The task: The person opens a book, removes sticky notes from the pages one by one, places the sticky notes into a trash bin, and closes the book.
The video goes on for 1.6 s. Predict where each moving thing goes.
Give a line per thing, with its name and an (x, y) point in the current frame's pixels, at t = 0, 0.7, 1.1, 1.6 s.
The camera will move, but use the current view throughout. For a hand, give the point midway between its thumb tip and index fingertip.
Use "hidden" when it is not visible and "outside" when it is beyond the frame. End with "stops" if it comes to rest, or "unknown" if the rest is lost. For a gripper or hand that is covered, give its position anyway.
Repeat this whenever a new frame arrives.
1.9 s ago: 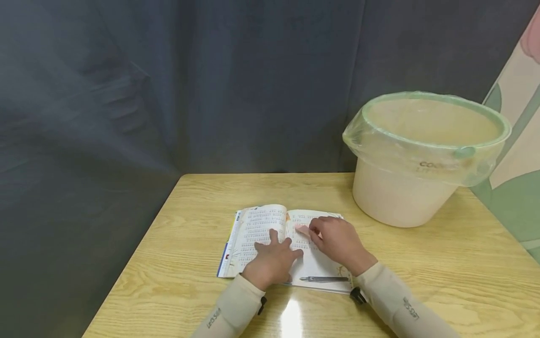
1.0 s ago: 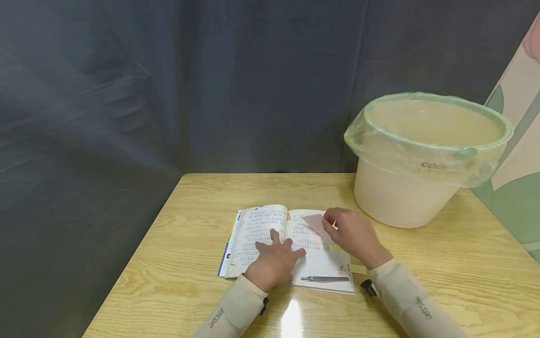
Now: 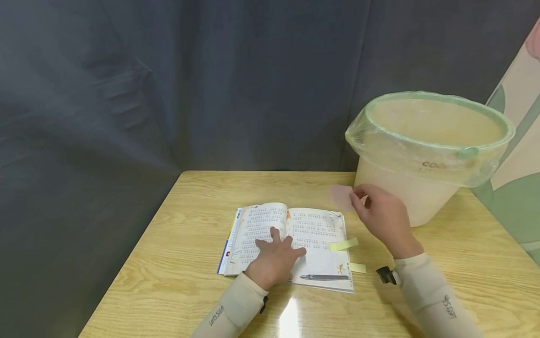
pink square sticky note: (343, 197) (370, 178) (397, 147) hidden
right hand: (358, 196) (396, 175) (426, 143) unknown

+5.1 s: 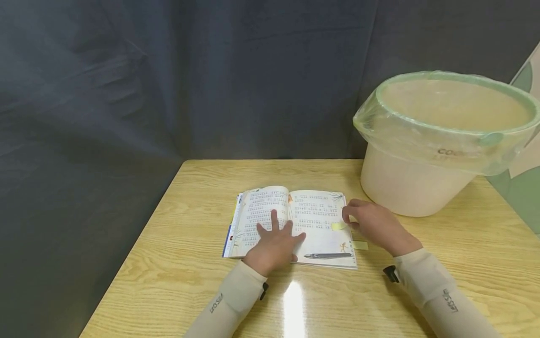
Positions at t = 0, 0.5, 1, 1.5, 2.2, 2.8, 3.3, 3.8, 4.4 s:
yellow sticky strip: (341, 225) (341, 224) (341, 223) (345, 217) (357, 200) (356, 180) (367, 173) (386, 164) (401, 158)
right hand: (355, 225) (357, 222) (359, 218) (365, 215) (372, 201) (377, 186) (391, 176) (411, 168) (428, 164)

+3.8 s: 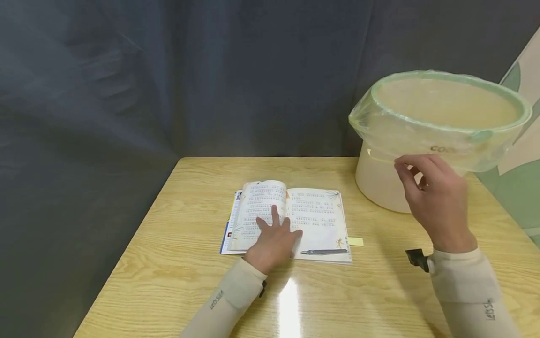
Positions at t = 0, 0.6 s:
yellow sticky strip: (381, 160) (396, 153)
right hand: (405, 164) (421, 159)

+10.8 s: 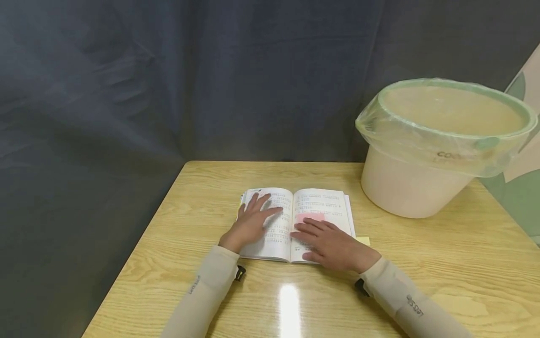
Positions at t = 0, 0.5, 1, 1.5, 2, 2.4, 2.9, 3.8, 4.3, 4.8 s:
pink square sticky note: (309, 219) (309, 219) (311, 225) (315, 222) (316, 218) (313, 221) (314, 220) (346, 190) (367, 169) hidden
left hand: (279, 218) (299, 237) (299, 237) (303, 238) (305, 240) (306, 243) (306, 244) unknown
right hand: (303, 245) (313, 238) (327, 234) (325, 229) (326, 225) (325, 224) (329, 220) (363, 194) (384, 175) unknown

